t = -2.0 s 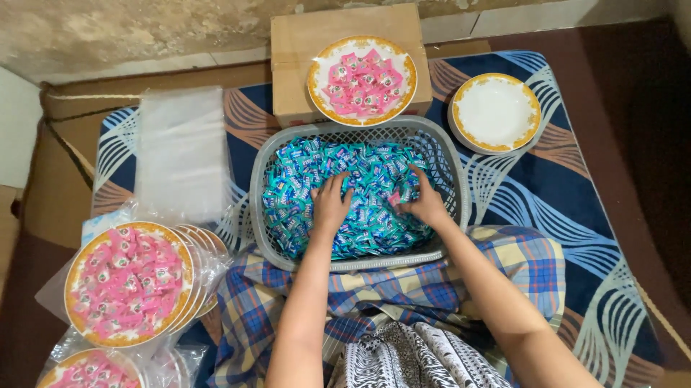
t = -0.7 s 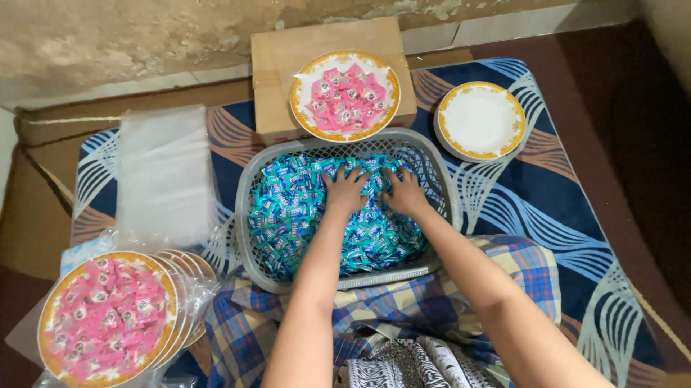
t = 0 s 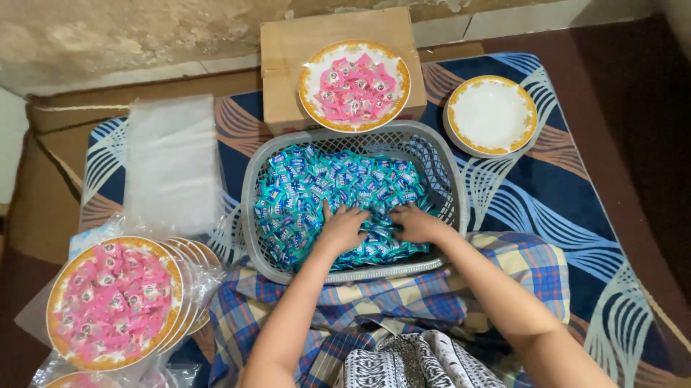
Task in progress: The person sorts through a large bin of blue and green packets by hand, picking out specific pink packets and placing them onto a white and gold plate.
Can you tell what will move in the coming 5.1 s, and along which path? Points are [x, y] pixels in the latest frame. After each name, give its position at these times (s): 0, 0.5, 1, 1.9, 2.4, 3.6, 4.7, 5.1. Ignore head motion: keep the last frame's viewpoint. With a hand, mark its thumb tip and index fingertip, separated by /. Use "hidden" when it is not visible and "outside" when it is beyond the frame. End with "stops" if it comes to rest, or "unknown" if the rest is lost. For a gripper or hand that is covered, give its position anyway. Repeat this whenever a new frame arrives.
left hand: [363, 234]/[367, 218] [377, 200]/[375, 173] [368, 245]/[369, 233] [348, 215]/[356, 201] [348, 213]/[351, 204] [349, 212]/[350, 203] [359, 191]/[364, 186] [359, 185]/[355, 178]
right hand: [394, 234]/[388, 221] [384, 183]/[378, 164] [400, 241]/[386, 235] [380, 199]/[381, 183] [373, 212]/[373, 174] [396, 189]/[391, 176] [391, 195]/[387, 177] [388, 185]/[389, 178]

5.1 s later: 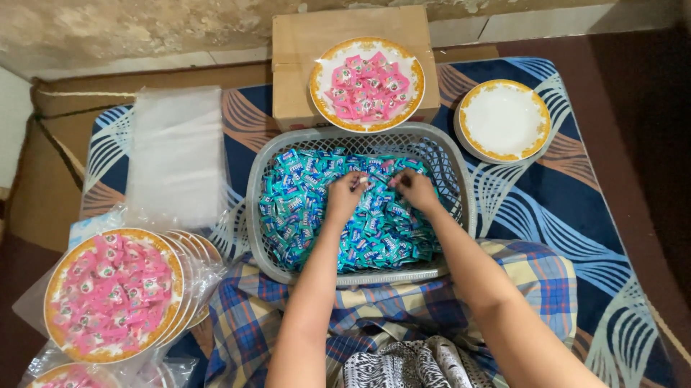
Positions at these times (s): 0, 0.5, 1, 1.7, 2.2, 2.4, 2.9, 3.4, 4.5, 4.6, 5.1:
pink candy packet: [362, 181] [361, 177] [327, 111] hidden hidden hidden hidden hidden hidden hidden hidden
pink candy packet: [396, 182] [412, 147] hidden hidden hidden hidden hidden hidden hidden hidden hidden
pink candy packet: hidden hidden hidden [391, 172] [389, 176] [410, 151] hidden hidden hidden hidden hidden
left hand: [368, 185]/[364, 178] [355, 179]/[360, 174] [330, 124]/[331, 118] [328, 179]/[332, 171] [336, 188]/[341, 186] [340, 193]/[343, 188] [372, 220]/[363, 193] [383, 243]/[383, 219] [344, 193]/[344, 179] [333, 184]/[341, 166] [348, 193]/[356, 184]
right hand: [397, 187]/[398, 179] [415, 146]/[419, 138] [424, 102]/[433, 98] [390, 181]/[392, 170] [390, 176]/[389, 169] [390, 161]/[387, 146] [411, 138]/[413, 127] [367, 193]/[372, 169] [414, 215]/[407, 195] [412, 212]/[405, 187] [379, 216]/[365, 190]

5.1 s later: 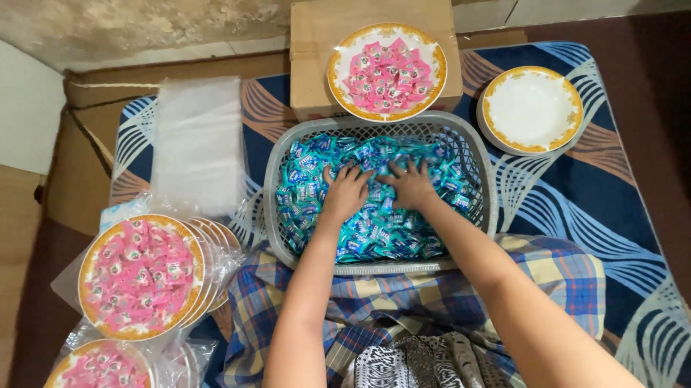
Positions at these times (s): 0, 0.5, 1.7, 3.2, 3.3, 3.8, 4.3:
left hand: [363, 182]/[372, 172] [376, 224]/[380, 206] [359, 188]/[366, 175] [351, 176]/[354, 165] [340, 171]/[346, 163] [340, 171]/[342, 173] [344, 174]/[346, 161]
right hand: [394, 204]/[381, 178] [420, 215]/[412, 191] [392, 181]/[412, 160] [387, 166]/[388, 184] [396, 137]/[394, 154] [422, 145]/[426, 150] [372, 226]/[361, 198]

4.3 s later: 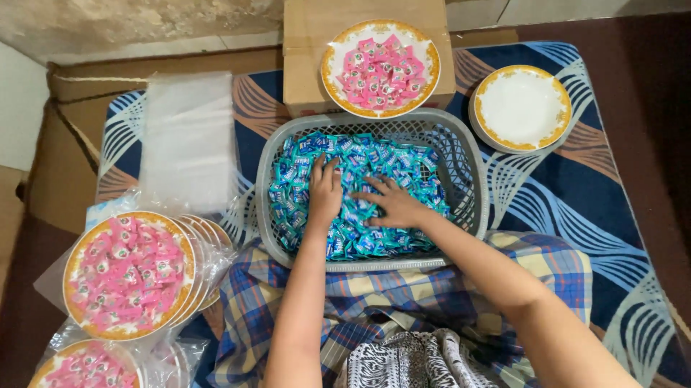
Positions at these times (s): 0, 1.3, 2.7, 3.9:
blue-green candy packet: hidden [424, 186] [408, 92] [387, 97]
blue-green candy packet: hidden hidden [337, 161] [349, 93]
left hand: [337, 171]/[339, 158] [350, 196]/[355, 181] [341, 161]/[339, 155] [359, 193]/[365, 187]
right hand: [365, 224]/[353, 195] [426, 180]/[428, 164] [414, 92]/[417, 78] [399, 194]/[394, 182]

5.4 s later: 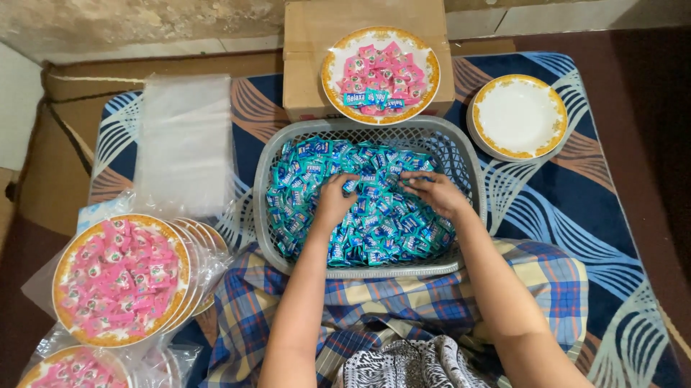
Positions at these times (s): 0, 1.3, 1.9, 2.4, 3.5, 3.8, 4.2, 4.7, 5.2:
blue-green candy packet: [351, 185] [343, 90] [338, 86] stops
blue-green candy packet: [407, 181] [420, 144] [430, 85] [422, 92] stops
blue-green candy packet: hidden hidden hidden hidden [355, 178] [355, 171] [352, 151] [355, 98] [352, 96]
bunch of blue-green candy packets: hidden hidden hidden hidden [411, 176] [411, 176] [426, 146] [408, 95] [400, 102]
left hand: [351, 194]/[358, 177] [335, 96]/[344, 81] [339, 169]/[343, 163] [365, 193]/[365, 176] [357, 178]/[362, 174] [357, 178]/[358, 165] [348, 158]/[345, 145] [359, 102]/[359, 93] [374, 195]/[372, 168]
right hand: [412, 184]/[405, 174] [430, 144]/[431, 138] [439, 72]/[432, 64] [447, 110]/[443, 93] [410, 178]/[408, 184] [406, 180]/[405, 176] [422, 151]/[426, 140] [401, 100]/[407, 72] [392, 190]/[391, 164]

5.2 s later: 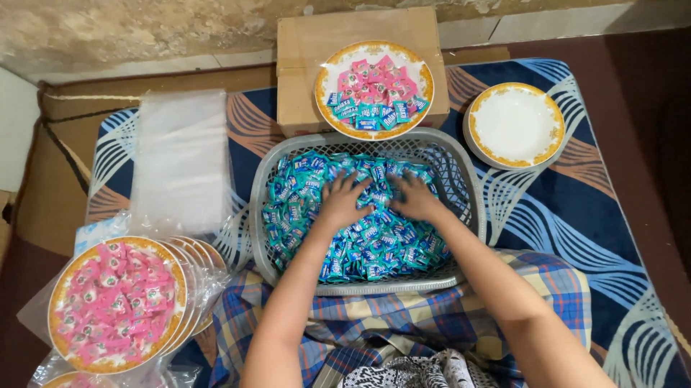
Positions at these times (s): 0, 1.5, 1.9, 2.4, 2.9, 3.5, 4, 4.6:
blue-green candy packet: hidden [353, 188] [340, 175] [354, 89] [361, 97] [364, 87] stops
blue-green candy packet: hidden [403, 184] [435, 121] [420, 86] stops
left hand: [373, 208]/[371, 181] [353, 198]/[350, 180] [344, 183]/[340, 171] [355, 96]/[348, 85] [345, 94]/[350, 94] [374, 223]/[368, 202] [368, 221]/[364, 204] [350, 202]/[354, 194]
right hand: [392, 203]/[389, 176] [412, 189]/[409, 178] [444, 132]/[441, 123] [435, 108]/[432, 93] [435, 150]/[434, 142] [396, 218]/[392, 202] [414, 202]/[410, 183] [409, 202]/[411, 185]

